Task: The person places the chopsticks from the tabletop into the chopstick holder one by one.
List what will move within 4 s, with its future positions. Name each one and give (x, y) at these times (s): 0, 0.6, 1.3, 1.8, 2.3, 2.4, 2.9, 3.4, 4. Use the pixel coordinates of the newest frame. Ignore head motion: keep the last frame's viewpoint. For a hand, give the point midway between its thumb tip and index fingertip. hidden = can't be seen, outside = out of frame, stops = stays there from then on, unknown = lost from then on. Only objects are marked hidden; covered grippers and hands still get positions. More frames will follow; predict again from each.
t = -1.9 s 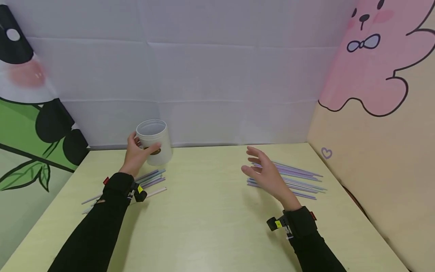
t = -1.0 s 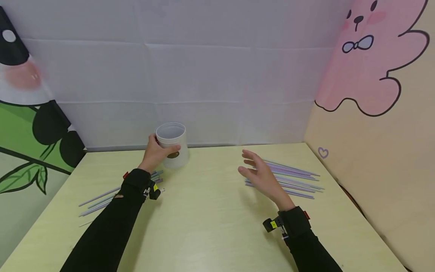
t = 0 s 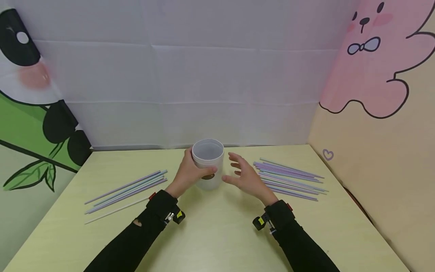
white cylindrical chopstick holder: (209, 163) (217, 177) (221, 188) (221, 189) (221, 188) (221, 188) (221, 189) (222, 188) hidden
left hand: (200, 157) (209, 171) (213, 182) stops
right hand: (219, 165) (220, 177) (221, 187) (222, 188) (235, 180) (243, 180) (267, 187) (268, 191) unknown

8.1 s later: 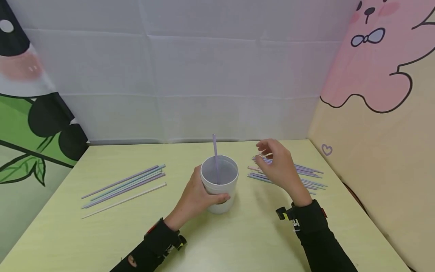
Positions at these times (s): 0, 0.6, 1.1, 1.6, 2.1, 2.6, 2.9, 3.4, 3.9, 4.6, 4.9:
blue chopstick: (281, 185) (281, 185) (281, 185) (282, 185) (281, 187) (275, 175) (266, 164) (253, 123) (238, 126) (231, 149) (228, 153)
right hand: (250, 152) (256, 171) (261, 177) (261, 181) (260, 183) (258, 170) (252, 154) (249, 114) (234, 118) (225, 141) (222, 147)

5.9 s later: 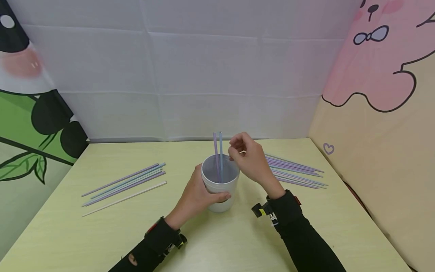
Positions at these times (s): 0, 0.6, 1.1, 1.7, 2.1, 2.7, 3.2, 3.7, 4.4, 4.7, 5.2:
purple chopstick: (284, 181) (284, 181) (284, 181) (284, 181) (284, 181) (284, 181) (284, 185) (284, 188) (261, 147) (252, 126) (238, 121)
right hand: (225, 147) (249, 150) (252, 166) (255, 175) (255, 179) (257, 181) (259, 183) (258, 182) (250, 137) (247, 115) (236, 107)

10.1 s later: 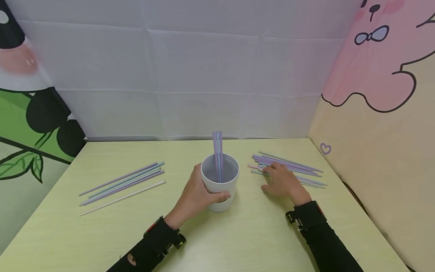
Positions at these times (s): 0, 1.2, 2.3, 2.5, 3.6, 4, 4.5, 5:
green chopstick: (287, 179) (283, 187) (249, 121) (245, 113) (231, 143) (228, 151) (228, 153) (223, 157)
right hand: (256, 179) (261, 180) (244, 108) (241, 102) (229, 131) (224, 141) (224, 144) (229, 142)

